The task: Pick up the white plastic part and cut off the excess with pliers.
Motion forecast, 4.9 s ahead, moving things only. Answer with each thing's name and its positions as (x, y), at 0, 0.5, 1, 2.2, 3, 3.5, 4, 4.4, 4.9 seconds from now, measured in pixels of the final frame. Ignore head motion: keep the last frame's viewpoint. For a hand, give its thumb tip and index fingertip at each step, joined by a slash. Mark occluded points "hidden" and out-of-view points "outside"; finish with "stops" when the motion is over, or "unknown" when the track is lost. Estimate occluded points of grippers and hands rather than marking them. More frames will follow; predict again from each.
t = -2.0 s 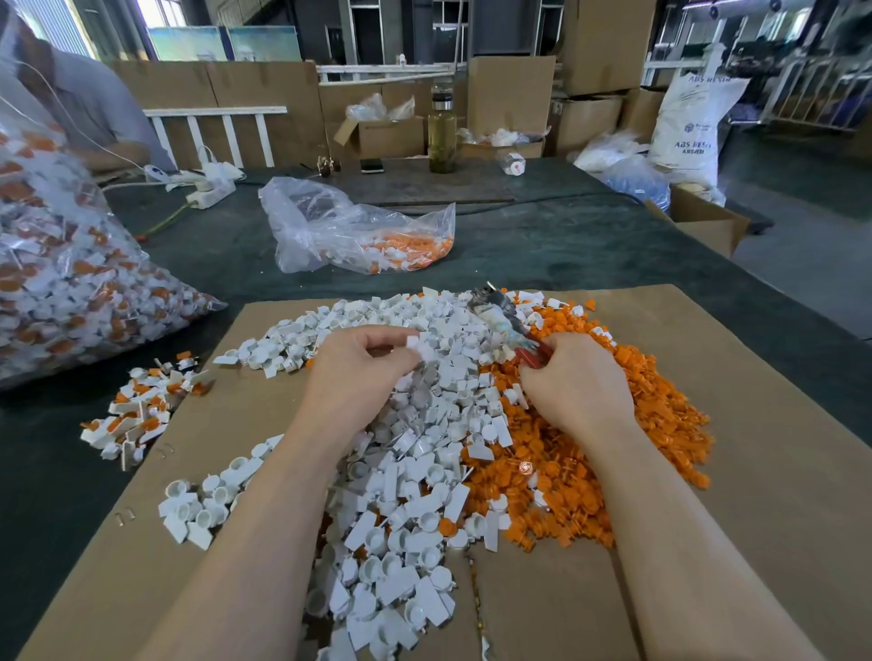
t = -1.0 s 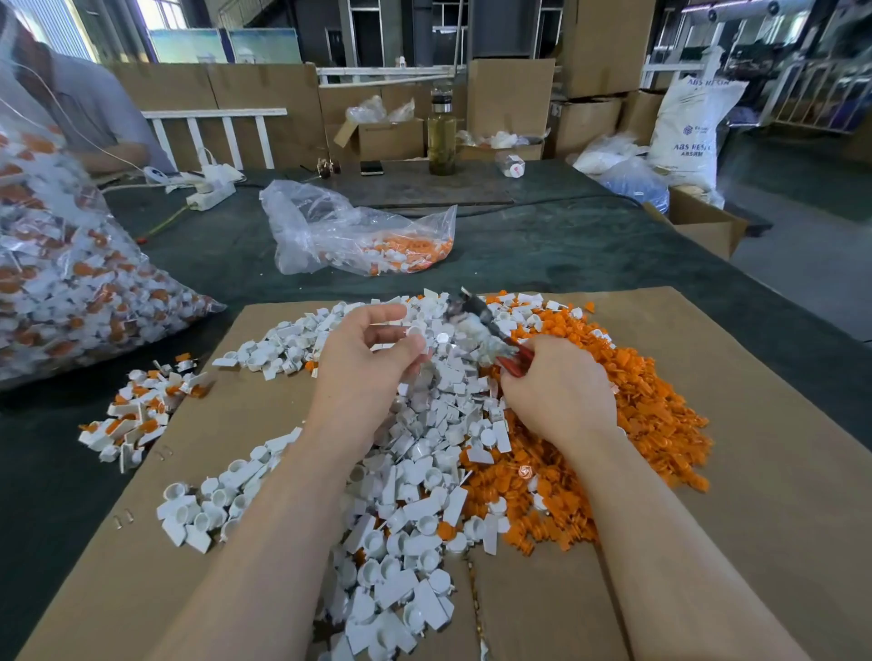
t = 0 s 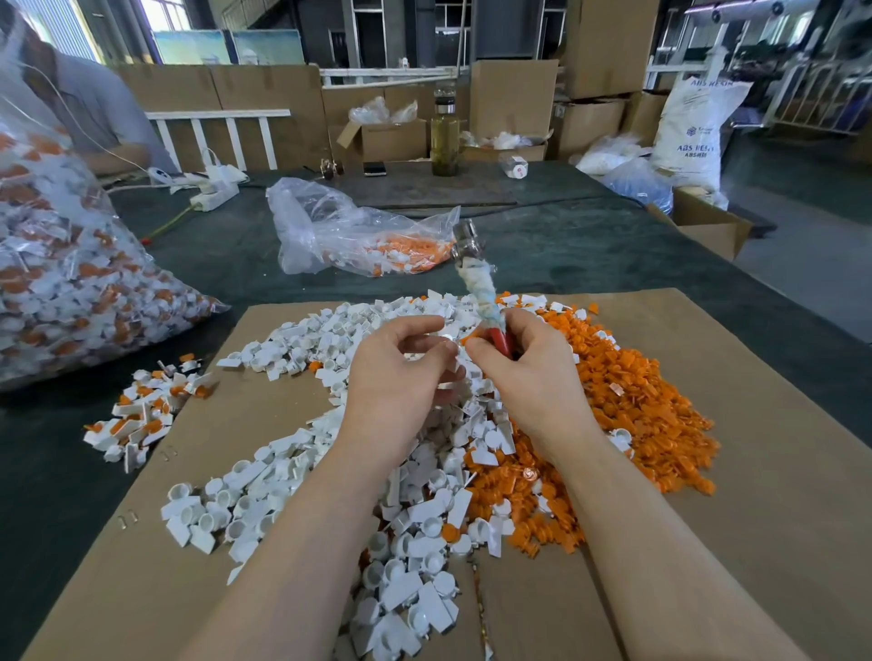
red-handled taped pliers: (480, 284) (489, 276) (488, 275) (470, 284) (471, 339) (464, 340) (460, 342) (467, 336) (462, 345)
white plastic part: (447, 334) (446, 340) (447, 332) (449, 329) (405, 310) (398, 309) (402, 314) (418, 311) (361, 313)
orange plastic part: (469, 339) (465, 338) (462, 328) (463, 326) (418, 309) (412, 305) (410, 307) (423, 305) (366, 314)
left hand: (449, 344)/(447, 319) (450, 346)/(441, 318) (455, 338)/(441, 331) (462, 329)/(453, 325) (412, 314)/(412, 308) (406, 315)/(405, 306) (372, 315)/(371, 310) (382, 331)/(381, 317) (357, 318)/(356, 303)
right hand: (465, 333)/(476, 343) (465, 328)/(469, 329) (465, 325)/(470, 320) (465, 331)/(466, 315) (479, 398)/(482, 379) (489, 394)/(465, 387) (474, 378)/(487, 389) (480, 373)/(495, 387) (475, 383)/(484, 387)

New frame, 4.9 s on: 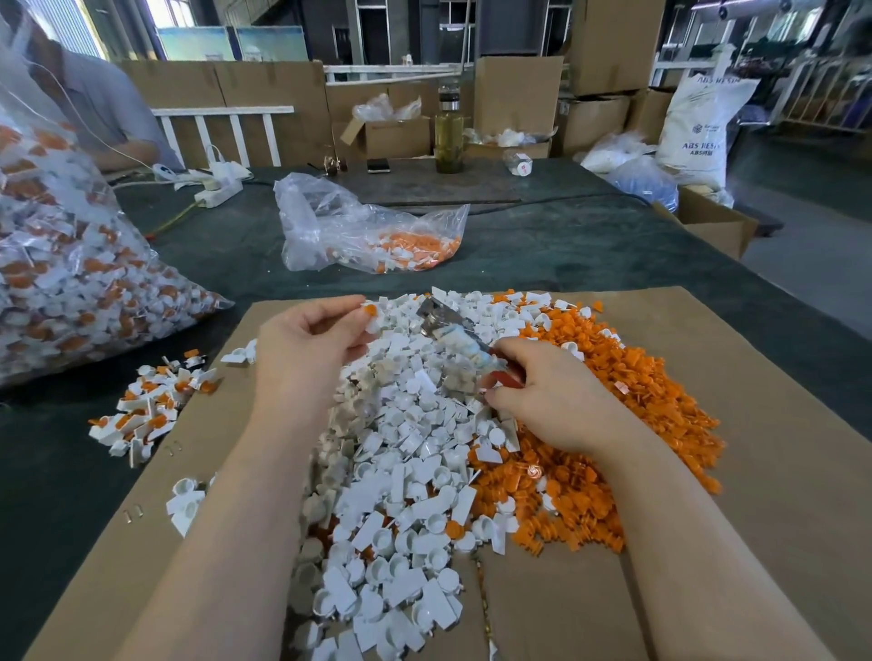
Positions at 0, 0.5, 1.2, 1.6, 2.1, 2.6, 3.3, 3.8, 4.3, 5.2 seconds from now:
red-handled taped pliers: (466, 342) (526, 326) (521, 341) (510, 355) (528, 278) (496, 280) (514, 269) (501, 277) (492, 278) (487, 291)
white plastic part: hidden hidden hidden (351, 358) (433, 334) (457, 332) (458, 334) (457, 321) (459, 325) (442, 322)
orange plastic part: hidden hidden hidden hidden (509, 340) (494, 333) (469, 322) (474, 317) (472, 321) (452, 322)
left hand: (361, 314)/(361, 299) (203, 388)/(200, 384) (321, 377)/(325, 363) (364, 345)/(350, 357) (436, 344)/(449, 327) (465, 346)/(465, 333) (466, 335)/(456, 337) (472, 330)/(464, 331) (467, 331)/(458, 334) (446, 321)/(440, 328)
right hand: (480, 380)/(488, 385) (545, 365)/(553, 368) (544, 374)/(558, 379) (539, 382)/(550, 382) (516, 337)/(508, 321) (473, 335)/(474, 334) (477, 319)/(481, 315) (475, 317)/(489, 317) (474, 322)/(484, 313) (474, 355)/(475, 352)

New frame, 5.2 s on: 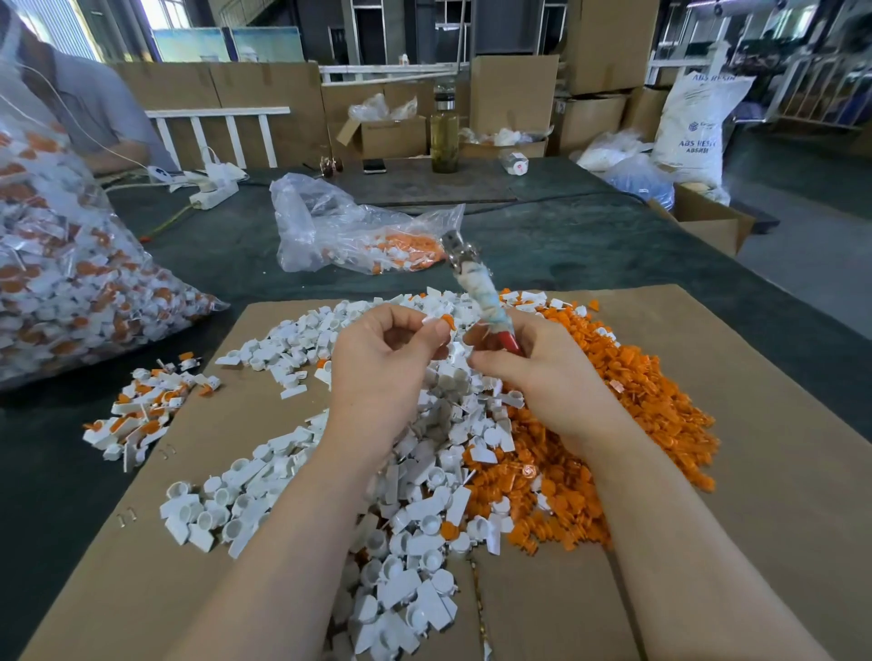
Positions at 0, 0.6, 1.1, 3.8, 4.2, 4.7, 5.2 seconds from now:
red-handled taped pliers: (481, 290) (473, 318) (472, 286) (542, 319) (502, 339) (518, 309) (490, 280)
white plastic part: (436, 322) (414, 305) (447, 329) hidden hidden hidden hidden
orange plastic part: (447, 322) (427, 304) (458, 329) hidden hidden hidden hidden
white plastic part: hidden hidden hidden hidden hidden (359, 322) (439, 328)
left hand: (441, 321)/(434, 328) (420, 307)/(418, 311) (452, 326)/(446, 336) (271, 341)/(272, 321) (294, 387)/(306, 378) (362, 325)/(368, 324) (463, 334)/(443, 329)
right hand: (469, 354)/(470, 351) (467, 377)/(485, 373) (458, 327)/(465, 318) (559, 359)/(565, 366) (519, 366)/(528, 364) (516, 346)/(526, 362) (472, 332)/(470, 335)

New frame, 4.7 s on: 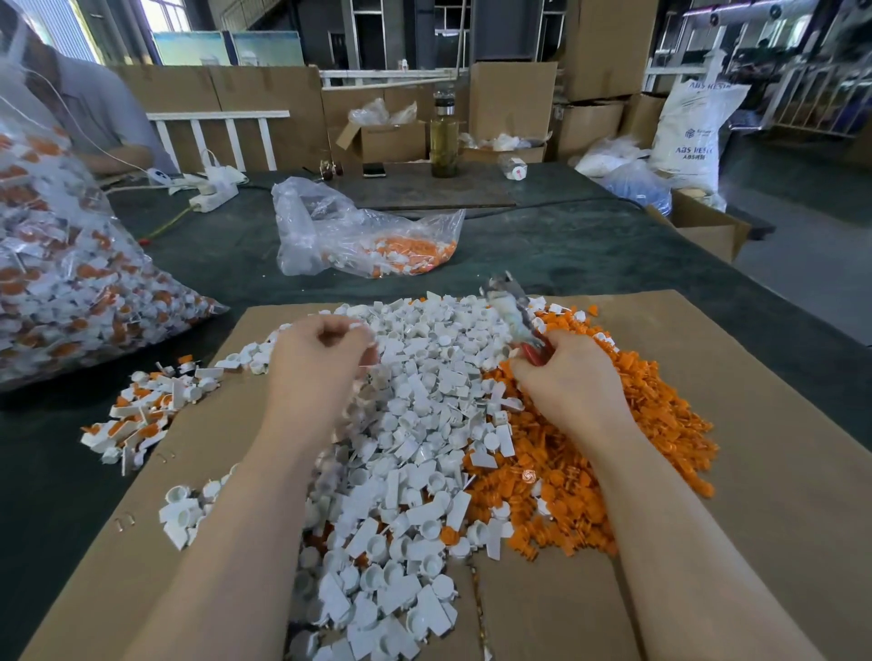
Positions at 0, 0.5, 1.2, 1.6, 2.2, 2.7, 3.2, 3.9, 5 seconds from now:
red-handled taped pliers: (516, 315) (489, 286) (495, 279) (489, 287) (480, 284) (480, 297) (461, 340) (456, 336) (520, 347)
white plastic part: (358, 327) (439, 334) (442, 325) (452, 319) (453, 325) (424, 315) (397, 304) (342, 307) hidden
orange plastic part: hidden (472, 347) (465, 326) (468, 323) (466, 325) (436, 316) (409, 301) (352, 300) hidden
left hand: (362, 330)/(368, 329) (462, 340)/(442, 334) (448, 327)/(438, 326) (459, 329)/(452, 326) (461, 329)/(457, 326) (430, 318)/(427, 321) (405, 307)/(405, 307) (355, 312)/(357, 310) (295, 372)/(284, 354)
right hand: (515, 352)/(525, 368) (471, 338)/(469, 341) (475, 321)/(480, 329) (472, 331)/(488, 329) (469, 328)/(472, 320) (473, 364)/(469, 355) (462, 401)/(465, 386) (465, 378)/(475, 386) (543, 381)/(557, 377)

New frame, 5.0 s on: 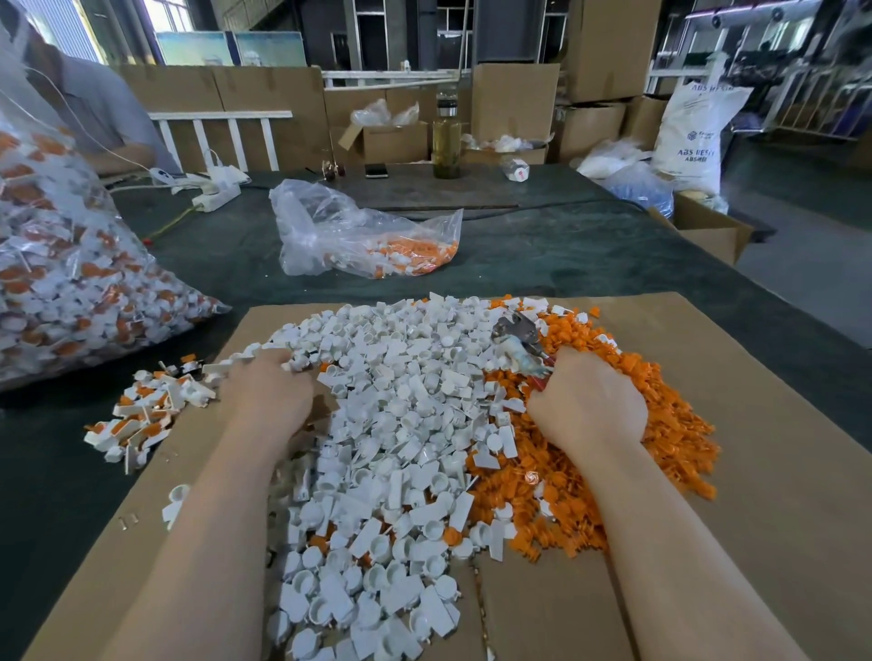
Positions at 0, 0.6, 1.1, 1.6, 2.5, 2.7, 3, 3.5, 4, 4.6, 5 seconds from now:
red-handled taped pliers: (522, 349) (521, 349) (520, 298) (503, 281) (495, 284) (492, 285) (489, 286) (491, 284) (487, 298) (471, 325) (480, 295)
white plastic part: hidden hidden (357, 322) (444, 335) (453, 334) (458, 336) (464, 340) (455, 333) (434, 326) (414, 313) (454, 332)
orange plastic part: hidden hidden (504, 347) (469, 333) (468, 337) (472, 338) (474, 339) (469, 334) (446, 326) (426, 316) (466, 335)
left hand: (298, 372)/(286, 354) (302, 389)/(298, 371) (359, 314)/(361, 323) (442, 325)/(435, 334) (458, 336)/(451, 337) (463, 338)/(463, 337) (468, 341)/(472, 336) (460, 334)/(454, 333) (441, 327)/(436, 331) (418, 317)/(418, 321) (456, 333)/(453, 336)
right hand: (545, 383)/(559, 379) (544, 388)/(557, 388) (508, 341)/(514, 329) (474, 331)/(489, 318) (470, 336)/(488, 315) (472, 337)/(490, 319) (472, 337)/(488, 316) (471, 336)/(482, 314) (474, 351)/(476, 335) (460, 378)/(468, 373) (465, 338)/(474, 337)

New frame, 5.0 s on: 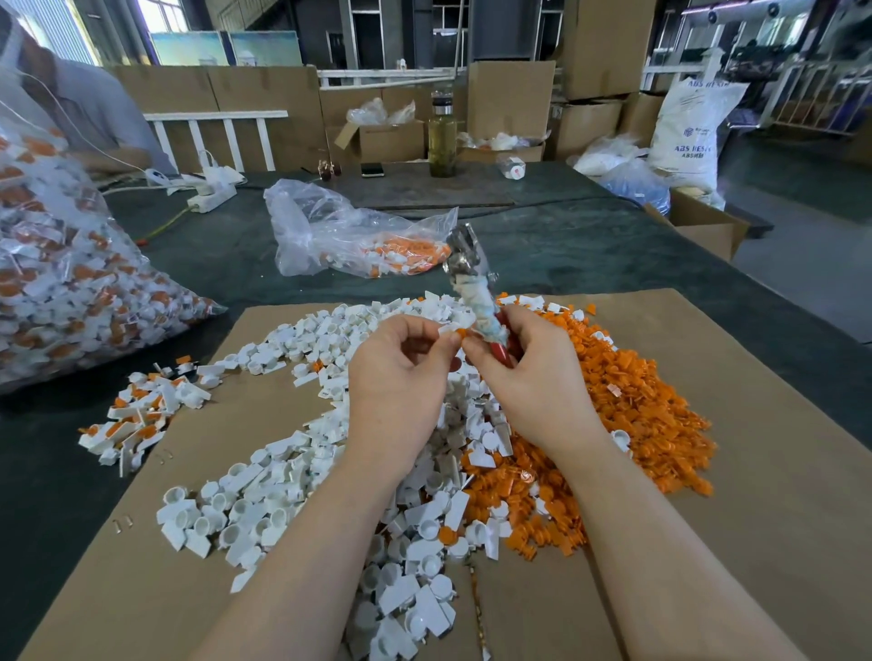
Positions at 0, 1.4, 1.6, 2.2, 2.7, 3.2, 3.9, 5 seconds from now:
red-handled taped pliers: (476, 292) (451, 343) (449, 340) (528, 313) (541, 341) (528, 352) (522, 357) (509, 275)
white plastic part: (450, 330) (393, 306) (384, 307) hidden hidden hidden hidden hidden
orange plastic part: (462, 333) (405, 308) (396, 305) hidden hidden hidden hidden hidden
white plastic part: hidden hidden hidden hidden hidden hidden (370, 341) (445, 334)
left hand: (452, 331)/(448, 334) (398, 308)/(403, 313) (391, 312)/(393, 315) (250, 424)/(248, 415) (243, 350)/(247, 345) (301, 385)/(309, 362) (371, 325)/(376, 315) (463, 337)/(451, 330)
right hand: (461, 335)/(470, 334) (466, 394)/(450, 397) (454, 386)/(462, 393) (533, 347)/(546, 359) (560, 377)/(572, 379) (543, 384)/(562, 384) (544, 388)/(556, 393) (467, 329)/(475, 314)

